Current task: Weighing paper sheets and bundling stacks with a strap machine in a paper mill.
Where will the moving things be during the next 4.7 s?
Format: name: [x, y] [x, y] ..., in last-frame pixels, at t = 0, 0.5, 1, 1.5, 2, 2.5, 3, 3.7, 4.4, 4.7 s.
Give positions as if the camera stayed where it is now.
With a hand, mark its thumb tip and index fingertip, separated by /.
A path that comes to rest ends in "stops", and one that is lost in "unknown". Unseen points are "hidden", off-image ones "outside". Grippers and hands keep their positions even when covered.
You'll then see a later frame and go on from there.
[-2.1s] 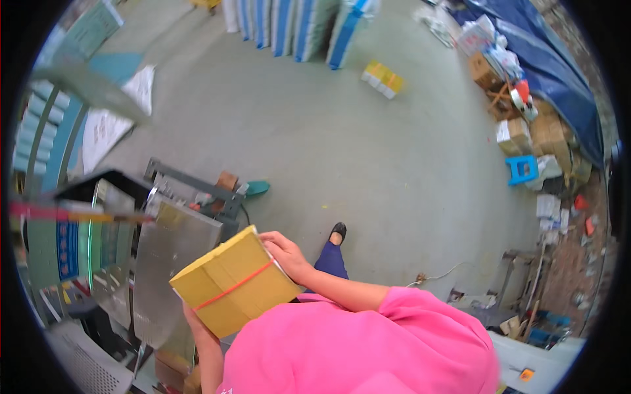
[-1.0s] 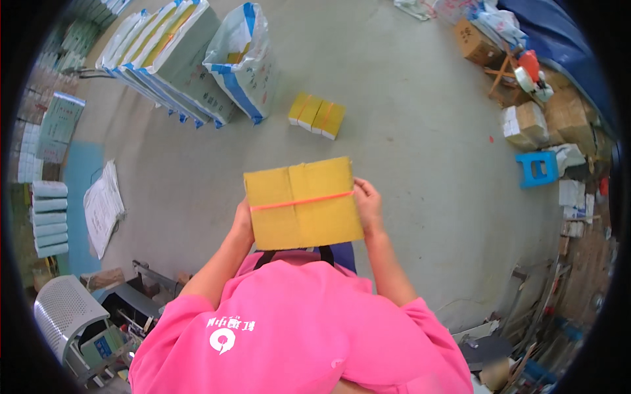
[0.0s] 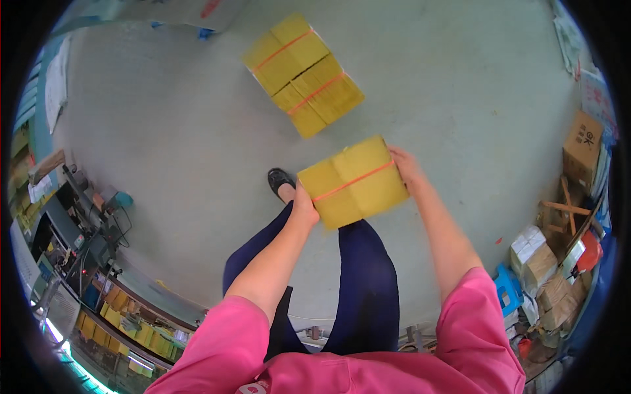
yellow paper bundle with red strap: [353, 182] [354, 147] [353, 140] [351, 134] [351, 134] hidden hidden hidden hidden hidden
left hand: [305, 170]/[323, 168] [297, 150]/[312, 149] [297, 133]/[308, 140] [211, 270]/[215, 264] [330, 336]/[339, 333] [259, 354]/[264, 349] [215, 342]/[221, 337] [151, 364]/[152, 361] [139, 358]/[141, 358] [137, 360]/[140, 358]
right hand: [387, 152]/[382, 148] [392, 121]/[391, 112] [396, 131]/[382, 134] [382, 275]/[380, 265] [272, 273]/[281, 246] [199, 304]/[200, 288] [137, 272]/[135, 261] [138, 305]/[139, 302] [132, 357]/[134, 354] [133, 357]/[135, 356]

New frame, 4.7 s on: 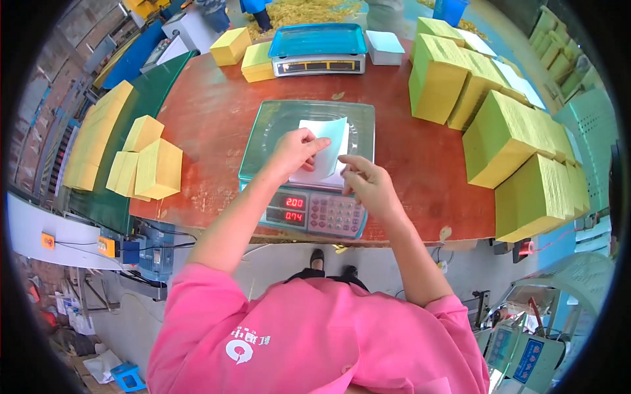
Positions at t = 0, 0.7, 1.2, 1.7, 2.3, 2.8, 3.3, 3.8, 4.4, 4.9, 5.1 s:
white paper sheet: [325, 148] [317, 136] [317, 145] [317, 145] [313, 141] [312, 141] [313, 145] [291, 138] [524, 108] [503, 117] [504, 118]
white paper sheet: hidden [328, 141] [331, 144] [323, 150] [323, 151] [322, 153] [335, 146] [348, 131] [449, 202] [446, 205] [445, 206]
left hand: [329, 141]/[318, 149] [323, 135]/[319, 147] [316, 143]/[317, 131] [317, 143]/[321, 143] [321, 137]/[318, 146] [323, 137]/[318, 145] [317, 141]/[316, 146] [269, 142]/[281, 127] [505, 98]/[503, 99] [491, 106]/[484, 97] [492, 107]/[485, 97]
right hand: [348, 177]/[341, 165] [340, 165]/[332, 157] [337, 155]/[336, 140] [339, 149]/[342, 136] [332, 147]/[329, 142] [325, 145]/[327, 149] [340, 149]/[338, 152] [374, 162]/[378, 158] [466, 211]/[467, 208] [460, 214]/[462, 210] [459, 215]/[461, 210]

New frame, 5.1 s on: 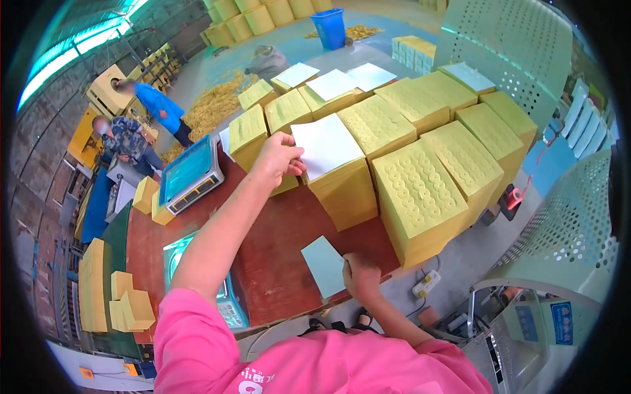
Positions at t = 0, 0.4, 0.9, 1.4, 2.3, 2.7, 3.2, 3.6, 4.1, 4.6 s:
yellow paper stack: [338, 179] [338, 179] [339, 182] [338, 200] [316, 314] [432, 388] outside [449, 393] outside outside
white paper sheet: [327, 146] [327, 145] [328, 144] [340, 166] hidden hidden hidden hidden hidden hidden
white paper sheet: [324, 266] [323, 268] [323, 268] [350, 277] [343, 359] outside outside outside hidden hidden
left hand: [304, 149]/[295, 143] [303, 150]/[292, 143] [312, 113]/[303, 110] [341, 146]/[333, 146] [290, 277]/[304, 257] [427, 383]/[437, 371] [455, 374]/[460, 369] [451, 370]/[453, 370] [456, 378]/[458, 375] [455, 376]/[455, 373]
right hand: [348, 264]/[347, 260] [347, 265]/[346, 261] [348, 266]/[346, 261] [366, 273]/[361, 266] [351, 353]/[354, 342] outside outside outside outside outside

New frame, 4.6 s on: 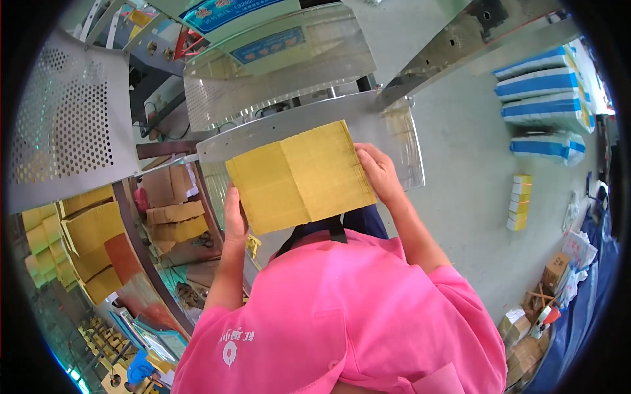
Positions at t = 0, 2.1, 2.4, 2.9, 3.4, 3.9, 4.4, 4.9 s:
yellow paper stack: [301, 177] [309, 144] [328, 129] [336, 119] [338, 119] [331, 114] [324, 141] [323, 141]
white paper sheet: hidden [381, 144] [388, 140] [402, 131] [416, 122] [406, 108] [393, 138] hidden
left hand: [230, 190]/[246, 178] [289, 195]/[281, 178] [313, 176]/[304, 160] [318, 162]/[285, 127] [314, 163]/[298, 141] [304, 163]/[294, 147] [265, 146]/[275, 149] [252, 148]/[266, 149]
right hand: [359, 152]/[352, 149] [367, 136]/[362, 121] [392, 122]/[392, 111] [316, 148]/[303, 103] [337, 163]/[325, 134] [384, 138]/[387, 119] [391, 119]/[382, 120] [385, 130]/[380, 118]

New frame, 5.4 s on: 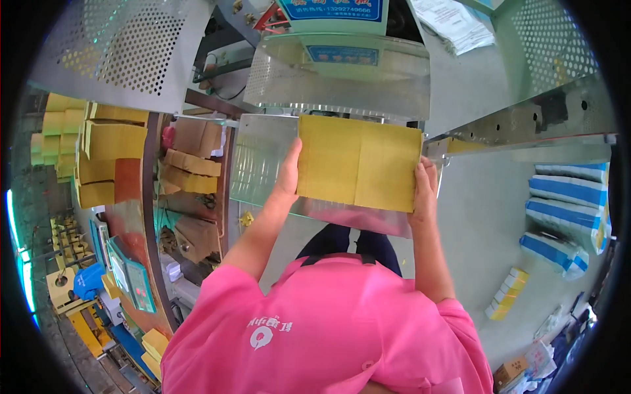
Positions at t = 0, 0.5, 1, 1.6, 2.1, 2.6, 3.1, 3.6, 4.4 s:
yellow paper stack: [358, 163] [360, 165] [365, 125] [361, 122] [367, 123] [370, 120] [370, 119] [339, 168] [340, 180]
left hand: [295, 141]/[316, 141] [297, 144]/[314, 139] [312, 105]/[330, 102] [306, 108]/[318, 94] [317, 113]/[329, 106] [323, 108]/[340, 106] [321, 107]/[334, 104] [281, 158]/[297, 153] [283, 162]/[289, 155]
right hand: [419, 165]/[414, 157] [427, 166]/[418, 152] [428, 129]/[416, 118] [425, 129]/[418, 116] [423, 127]/[414, 116] [424, 127]/[410, 122] [419, 127]/[416, 127] [397, 171]/[389, 158] [401, 192]/[401, 183]

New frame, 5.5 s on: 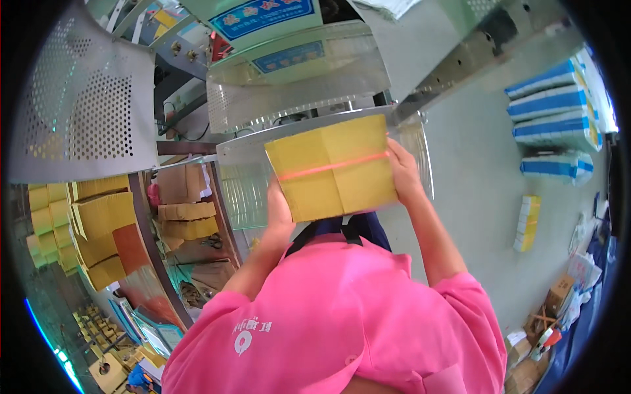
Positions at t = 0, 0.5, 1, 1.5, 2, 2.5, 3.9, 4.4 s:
yellow paper stack: [332, 168] [354, 157] [355, 159] [342, 155] [330, 154] [440, 240] [533, 305] [538, 284]
white paper sheet: hidden hidden hidden hidden hidden hidden [538, 289] [538, 274]
left hand: [276, 174]/[290, 166] [295, 181]/[297, 162] [297, 171]/[297, 153] [287, 167]/[293, 151] [287, 157]/[296, 142] [418, 215]/[418, 205] [547, 280]/[541, 283] [540, 263]/[539, 267]
right hand: [386, 150]/[379, 139] [407, 153]/[404, 140] [407, 154]/[403, 143] [400, 156]/[395, 142] [395, 146]/[383, 132] [470, 260]/[464, 245] [536, 315]/[534, 308] [545, 287]/[540, 284]

